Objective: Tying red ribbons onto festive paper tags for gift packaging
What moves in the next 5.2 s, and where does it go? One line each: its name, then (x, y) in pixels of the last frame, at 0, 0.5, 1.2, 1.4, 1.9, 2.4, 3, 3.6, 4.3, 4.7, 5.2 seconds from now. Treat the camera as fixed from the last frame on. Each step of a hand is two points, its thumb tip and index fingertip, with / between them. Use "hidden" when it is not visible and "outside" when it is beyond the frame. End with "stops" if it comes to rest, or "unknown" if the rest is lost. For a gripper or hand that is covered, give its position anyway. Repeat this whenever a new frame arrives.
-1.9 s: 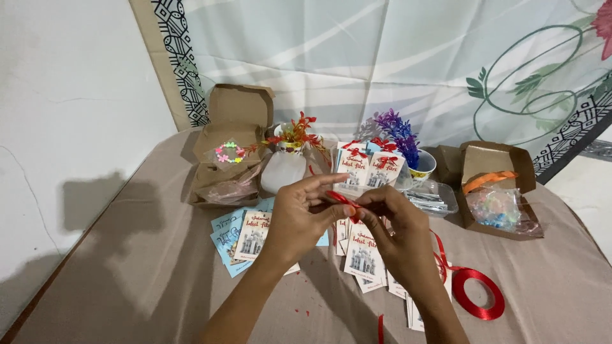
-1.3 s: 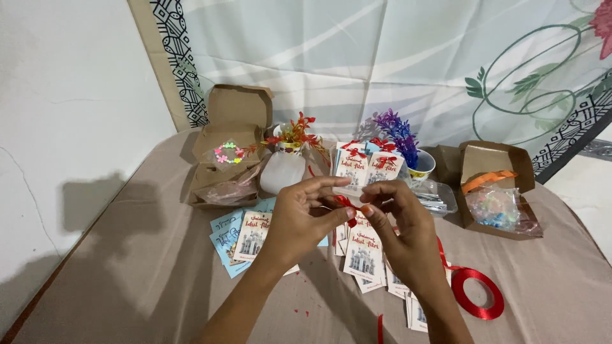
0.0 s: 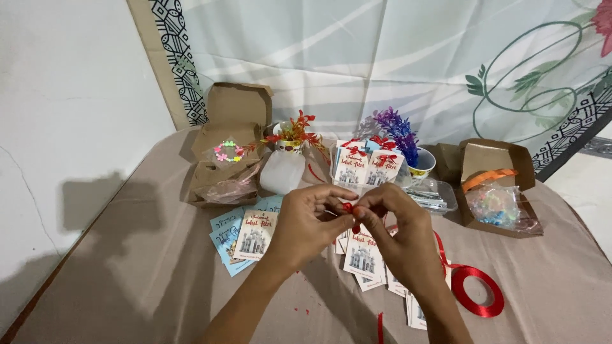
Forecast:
small red ribbon bow: (350, 209) (353, 206) (360, 205) (360, 204) (357, 205) (353, 198) (349, 197) (356, 199) stops
left hand: (365, 217)/(360, 199) (362, 212)/(359, 205) (364, 222)/(360, 207) (365, 217)/(363, 206) (365, 218)/(360, 200) (356, 209)/(355, 190) (353, 202)/(349, 190) (355, 202)/(350, 194) (349, 201)/(348, 193) stops
right hand: (356, 208)/(357, 212) (362, 205)/(359, 209) (368, 201)/(364, 206) (369, 202)/(364, 206) (367, 202)/(363, 206) (358, 213)/(358, 200) (363, 208)/(362, 192) (356, 207)/(350, 212) (363, 208)/(357, 210) (365, 209)/(361, 212) (372, 205)/(368, 206)

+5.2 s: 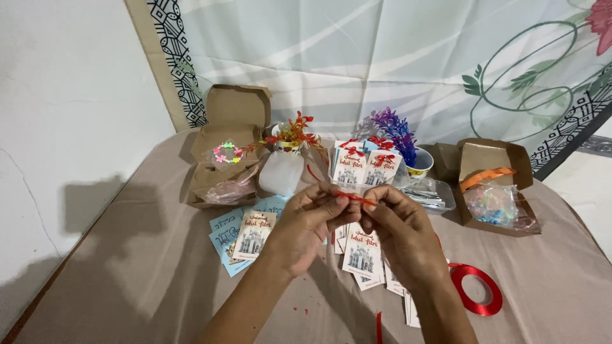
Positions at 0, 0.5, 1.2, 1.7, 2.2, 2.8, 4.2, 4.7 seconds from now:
small red ribbon bow: (354, 198) (358, 203) (356, 200) (356, 199) (357, 200) (364, 205) (354, 197) (341, 210)
left hand: (345, 203)/(342, 194) (351, 206)/(348, 187) (355, 211)/(353, 199) (353, 206)/(353, 190) (359, 210)/(359, 199) (361, 211)/(362, 199) (353, 202)/(348, 200) (345, 212)/(338, 214)
right hand: (368, 204)/(364, 206) (374, 210)/(369, 215) (363, 208)/(361, 201) (367, 210)/(364, 189) (368, 211)/(372, 188) (363, 213)/(361, 205) (358, 207)/(365, 187) (347, 221)/(356, 203)

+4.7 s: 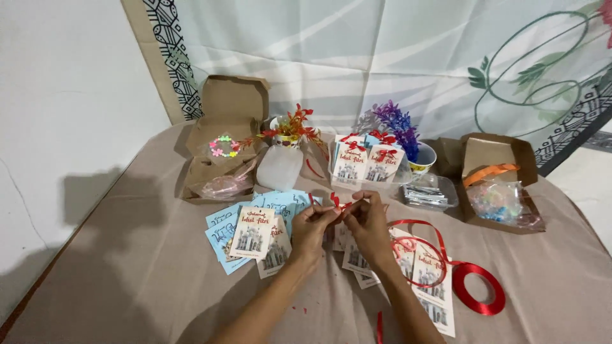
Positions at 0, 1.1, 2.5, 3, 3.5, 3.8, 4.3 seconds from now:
left hand: (343, 208)/(337, 210) (337, 212)/(331, 198) (336, 218)/(329, 215) (334, 222)/(330, 217) (339, 211)/(336, 208) (334, 210)/(335, 209) (337, 214)/(337, 211)
right hand: (346, 217)/(355, 198) (340, 216)/(341, 208) (340, 213)/(340, 217) (343, 212)/(342, 216) (337, 214)/(336, 215) (344, 211)/(341, 211) (343, 211)/(341, 215)

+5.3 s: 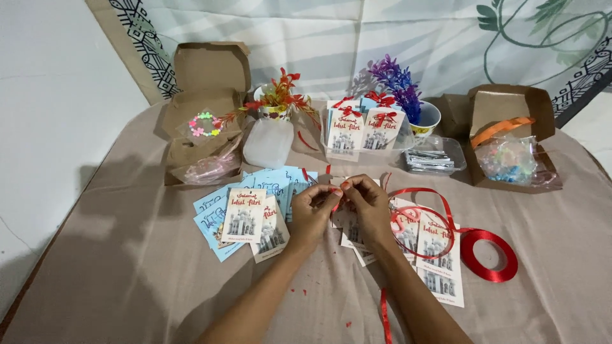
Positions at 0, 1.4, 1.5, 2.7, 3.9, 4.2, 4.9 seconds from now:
small red ribbon bow: (339, 191) (330, 193) (328, 200) (342, 247) stops
cream Idul Fitri paper tag: (352, 229) (352, 229) (352, 229) (353, 224) (352, 226) (337, 218) (313, 188)
left hand: (342, 192)/(341, 190) (342, 194)/(341, 192) (344, 200)/(345, 195) (353, 209)/(346, 189) (354, 210)/(351, 200) (339, 195)/(339, 193) (306, 181)/(302, 176)
right hand: (343, 184)/(341, 188) (446, 150)/(446, 146) (453, 152)/(446, 144) (446, 149)/(439, 149) (410, 169)/(403, 172) (376, 183)/(381, 190) (366, 229)/(369, 235)

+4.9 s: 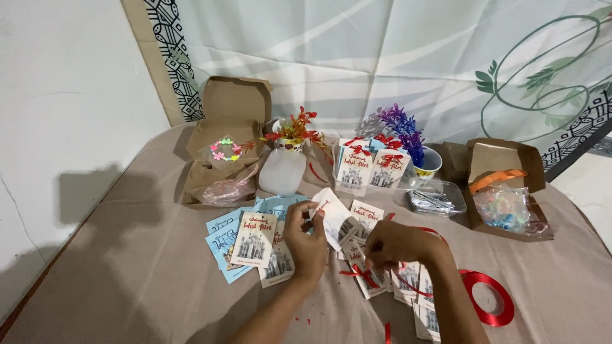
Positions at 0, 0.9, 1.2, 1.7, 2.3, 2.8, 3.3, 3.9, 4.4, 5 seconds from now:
cream Idul Fitri paper tag: (336, 221) (342, 237) (346, 237) (351, 240) (333, 243) (354, 245) (341, 245) (349, 250) (346, 228) (343, 220)
left hand: (319, 211)/(316, 207) (339, 211)/(332, 194) (336, 212)/(335, 200) (341, 214)/(340, 209) (338, 206)/(341, 213) (349, 216)/(346, 224) (344, 212)/(339, 214) (357, 235)/(347, 224) (335, 210)/(332, 215) (333, 205)/(331, 206)
right hand: (372, 263)/(374, 269) (349, 211)/(348, 208) (348, 205)/(347, 204) (351, 208)/(348, 204) (354, 221)/(352, 218) (355, 214)/(356, 215) (356, 226)/(349, 222) (355, 225)/(355, 229) (401, 235)/(400, 231) (400, 255)/(403, 240)

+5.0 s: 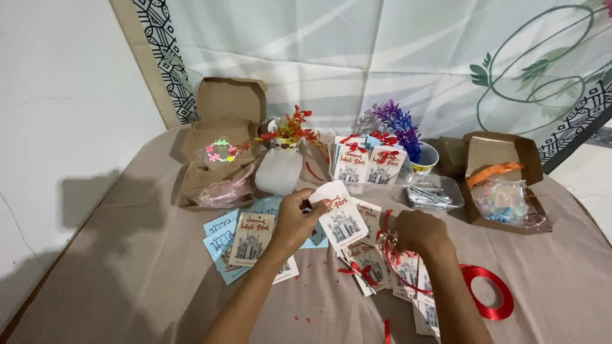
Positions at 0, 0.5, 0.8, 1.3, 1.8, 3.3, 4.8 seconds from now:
cream Idul Fitri paper tag: (339, 217) (335, 213) (334, 214) (336, 214) (339, 208) (335, 203) (339, 203)
left hand: (329, 203)/(328, 203) (325, 196)/(323, 200) (328, 197)/(325, 198) (326, 194)/(325, 190) (340, 197)/(336, 202) (333, 192)/(335, 195) (332, 198)/(337, 196)
right hand: (399, 251)/(401, 236) (398, 259)/(394, 243) (401, 243)/(401, 232) (377, 227)/(389, 223) (344, 231)/(362, 222) (333, 222)/(347, 215) (334, 219)/(353, 221)

